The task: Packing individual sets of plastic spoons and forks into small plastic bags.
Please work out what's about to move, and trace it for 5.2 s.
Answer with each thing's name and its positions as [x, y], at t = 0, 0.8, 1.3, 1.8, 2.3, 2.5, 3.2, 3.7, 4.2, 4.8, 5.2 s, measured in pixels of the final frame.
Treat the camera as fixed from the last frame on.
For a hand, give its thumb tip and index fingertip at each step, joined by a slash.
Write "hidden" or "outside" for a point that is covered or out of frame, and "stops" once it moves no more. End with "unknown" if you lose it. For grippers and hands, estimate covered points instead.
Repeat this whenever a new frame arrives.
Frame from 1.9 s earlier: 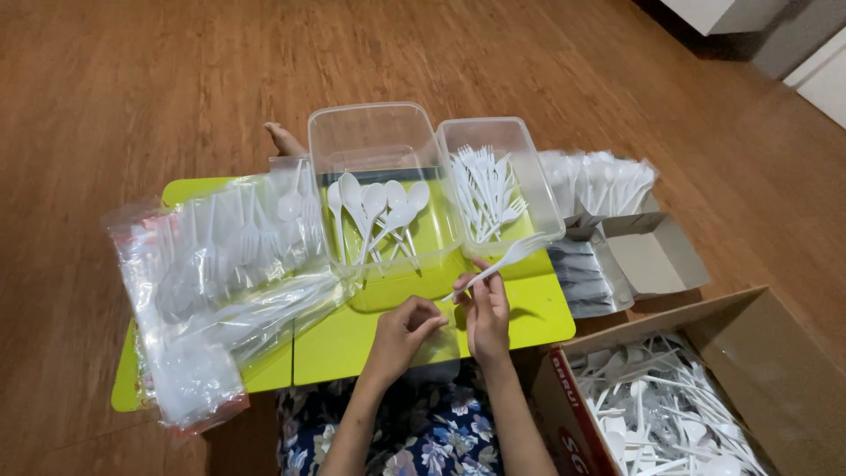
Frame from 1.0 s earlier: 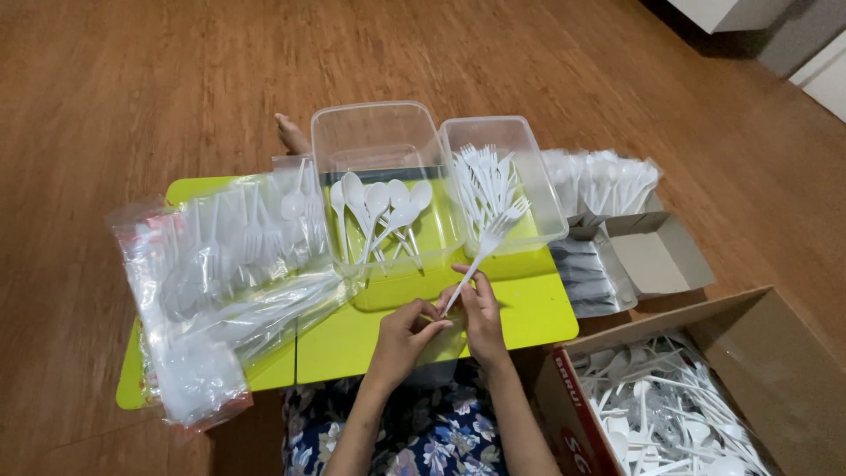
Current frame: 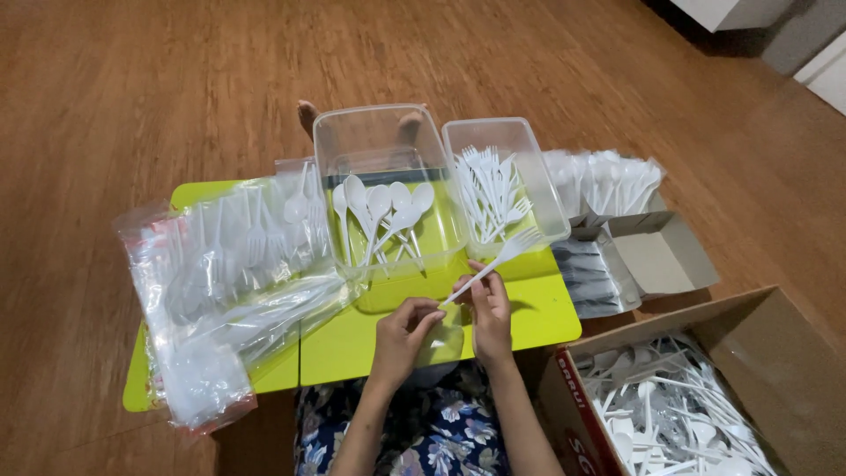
white plastic fork: [489, 268] [469, 268] [488, 272] [490, 271] [487, 272] [487, 273] [458, 294] [463, 307] [443, 341] [444, 342] [441, 352]
small clear plastic bag: [439, 346] [441, 351] [439, 352] [440, 352] [441, 363] [438, 372] [431, 369] [431, 365] [433, 363] [436, 361] [428, 371]
white plastic spoon: [389, 234] [389, 234] [389, 234] [389, 234] [389, 234] [389, 234] [389, 234] [389, 234] [389, 234] [388, 230] [486, 274]
left hand: [441, 317]/[438, 309] [447, 323]/[436, 313] [442, 325]/[442, 319] [440, 324]/[441, 321] [444, 327]/[435, 317] [443, 329]/[437, 319] [441, 321]/[429, 308] [442, 323]/[439, 314] [435, 312]/[432, 300] [430, 312]/[428, 294] [434, 313]/[435, 306]
right hand: [475, 282]/[472, 262] [458, 291]/[458, 261] [477, 285]/[475, 268] [476, 285]/[473, 270] [469, 292]/[467, 272] [467, 295]/[467, 274] [454, 306]/[450, 282] [463, 294]/[487, 259] [460, 276]/[459, 266] [429, 206]/[418, 204] [526, 233]/[529, 231]

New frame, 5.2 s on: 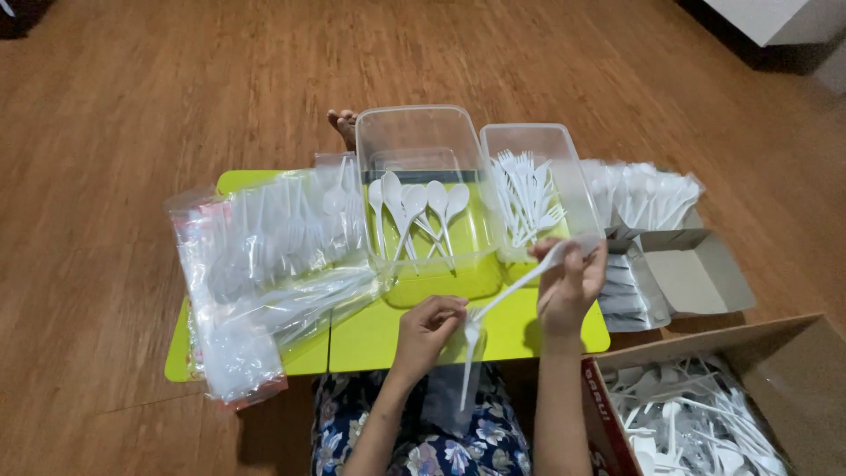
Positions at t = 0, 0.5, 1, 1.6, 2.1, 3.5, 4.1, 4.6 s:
white plastic fork: [469, 357] [471, 376] [468, 381] [464, 381] [468, 383] [476, 367] [364, 287] [271, 289]
small clear plastic bag: [455, 376] [451, 391] [448, 396] [447, 392] [452, 393] [468, 370] [352, 290] [268, 296]
white plastic spoon: [521, 282] [529, 299] [533, 302] [536, 305] [516, 303] [461, 361] [347, 296] [270, 300]
left hand: [464, 318]/[465, 310] [467, 336]/[472, 327] [470, 338]/[475, 330] [475, 339]/[477, 331] [477, 341]/[476, 329] [451, 320]/[456, 312] [334, 265]/[325, 227] [193, 324]/[214, 312]
right hand: [565, 243]/[568, 241] [567, 287]/[578, 283] [572, 291]/[585, 286] [577, 293]/[588, 287] [544, 287]/[550, 285] [467, 339]/[482, 275] [374, 329]/[379, 310] [323, 298]/[317, 268]

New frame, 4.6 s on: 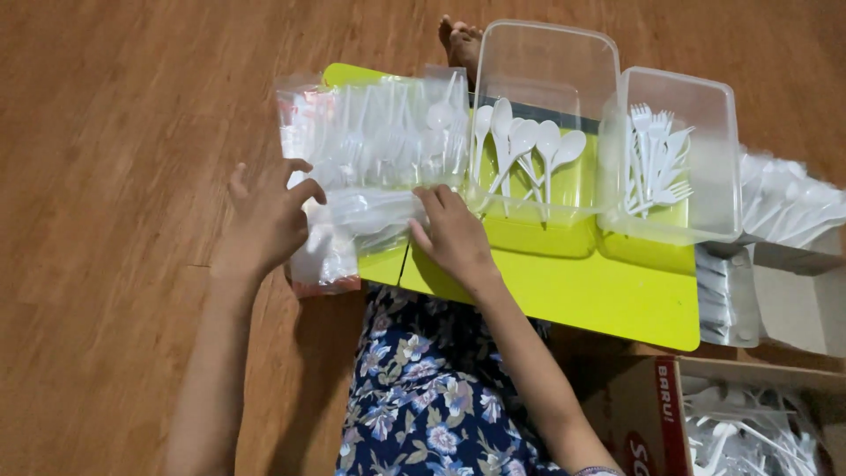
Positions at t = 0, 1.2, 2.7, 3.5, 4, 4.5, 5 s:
white plastic fork: [370, 202] [391, 199] hidden hidden hidden hidden hidden
small clear plastic bag: [370, 208] [389, 220] stops
white plastic spoon: [366, 213] [389, 209] hidden hidden hidden hidden hidden
small clear plastic bag: hidden hidden [539, 311] [537, 321] [528, 314] [520, 324] [512, 331]
white plastic fork: hidden hidden hidden [742, 178] [620, 259] [631, 273] [622, 260]
left hand: [295, 214]/[316, 209] [328, 290]/[330, 285] [551, 288]/[556, 279] [549, 287]/[557, 282] [539, 298]/[550, 289] [542, 289]/[548, 285] [545, 290]/[549, 285]
right hand: [417, 225]/[419, 193] [345, 280]/[344, 263] [646, 203]/[654, 198] [741, 246]/[757, 234] [566, 279]/[578, 266] [574, 279]/[570, 278] [568, 277]/[564, 273]

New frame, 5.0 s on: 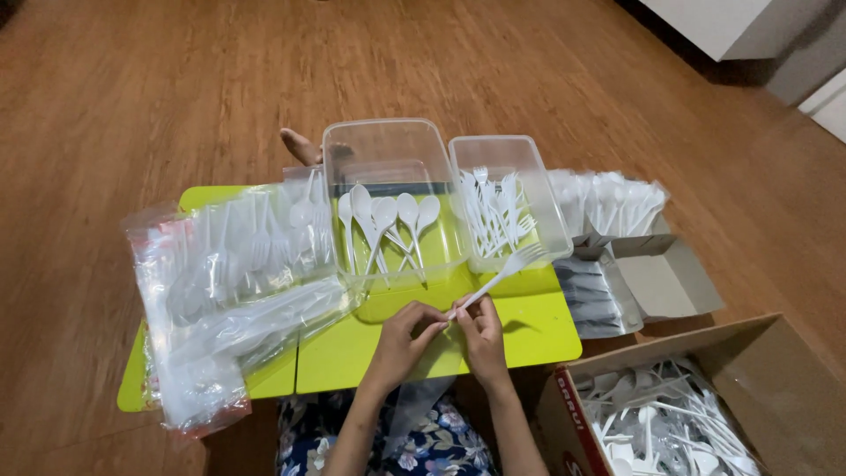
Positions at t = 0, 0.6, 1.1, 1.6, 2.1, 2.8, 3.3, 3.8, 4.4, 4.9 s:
small clear plastic bag: [426, 377] [424, 374] [419, 375] [418, 376] [428, 373] [436, 374] [436, 376] [435, 375] [422, 389] [426, 394]
white plastic fork: [496, 280] [460, 286] [465, 313] [448, 320] [441, 340] [444, 332] [443, 329] [443, 331] [445, 350] [453, 353]
white plastic spoon: [378, 238] [378, 238] [378, 238] [378, 238] [378, 238] [376, 244] [388, 214] [398, 218] [488, 284] [508, 292]
left hand: [443, 328]/[444, 322] [443, 328]/[440, 320] [436, 319]/[429, 302] [436, 319]/[435, 312] [438, 323]/[432, 314] [434, 323]/[431, 308] [434, 324]/[438, 312] [431, 326]/[436, 313] [440, 337]/[444, 327] [440, 346]/[444, 339]
right hand: [459, 309]/[455, 307] [448, 313]/[449, 326] [451, 319]/[448, 315] [455, 314]/[470, 281] [413, 241]/[410, 211] [391, 230]/[387, 220] [401, 213]/[398, 205] [410, 207]/[395, 199] [482, 299]/[501, 266] [504, 297]/[552, 279]

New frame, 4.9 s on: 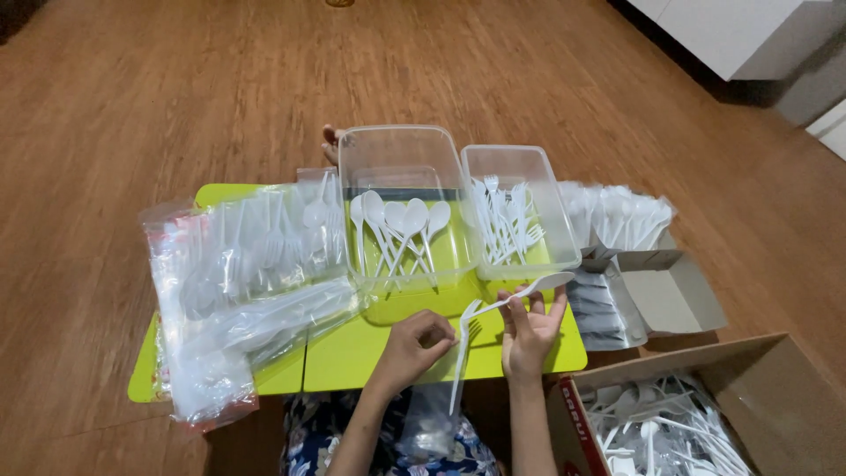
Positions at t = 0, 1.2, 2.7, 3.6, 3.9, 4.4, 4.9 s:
small clear plastic bag: [435, 393] [436, 381] [449, 392] [435, 392] [437, 392] [446, 347] [433, 347]
white plastic fork: [463, 353] [458, 349] [465, 356] [463, 350] [458, 369] [448, 327] [435, 326]
white plastic spoon: [518, 295] [466, 307] [440, 388] [426, 394] [426, 392] [431, 347] [423, 352]
left hand: [449, 346]/[454, 339] [452, 338]/[445, 319] [451, 343]/[448, 307] [456, 349]/[454, 316] [453, 342]/[451, 315] [419, 292]/[411, 287] [399, 299]/[405, 289]
right hand: [514, 299]/[562, 283] [463, 317]/[510, 271] [475, 318]/[471, 306] [486, 309]/[496, 299] [464, 321]/[469, 322] [452, 348]/[463, 290] [446, 356]/[438, 324]

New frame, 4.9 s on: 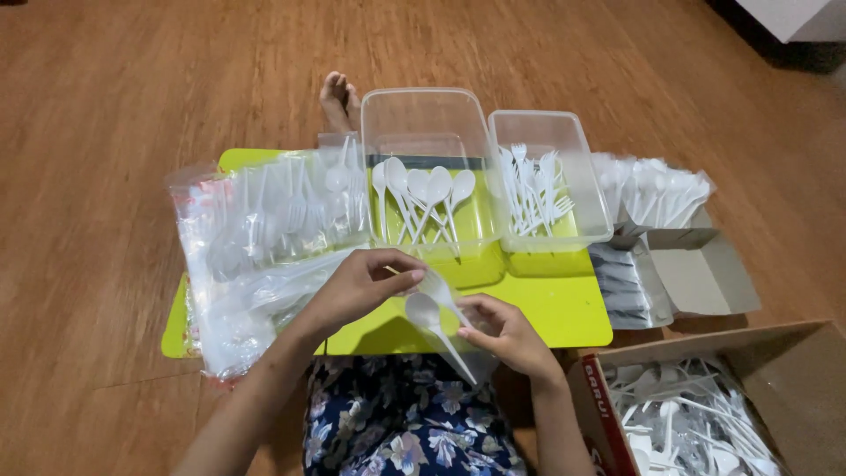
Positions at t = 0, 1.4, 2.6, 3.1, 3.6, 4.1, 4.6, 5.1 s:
small clear plastic bag: [449, 328] [350, 281] [390, 298] stops
white plastic fork: [452, 307] [354, 288] [385, 306] stops
white plastic spoon: [439, 333] [351, 277] [388, 289] stops
small clear plastic bag: hidden hidden hidden hidden hidden [241, 334] [242, 363] [388, 364]
left hand: [416, 279]/[423, 268] [292, 295]/[310, 291] [255, 369]/[241, 360] [261, 374]/[245, 360] [275, 374]/[257, 359] [273, 358]/[249, 347] [273, 405]/[266, 393] [380, 352]/[370, 337]
right hand: [462, 337]/[455, 305] [394, 293]/[395, 265] [270, 361]/[256, 348] [255, 361]/[249, 348] [251, 354]/[249, 346] [247, 355]/[247, 345] [266, 377]/[254, 359] [405, 394]/[402, 384]

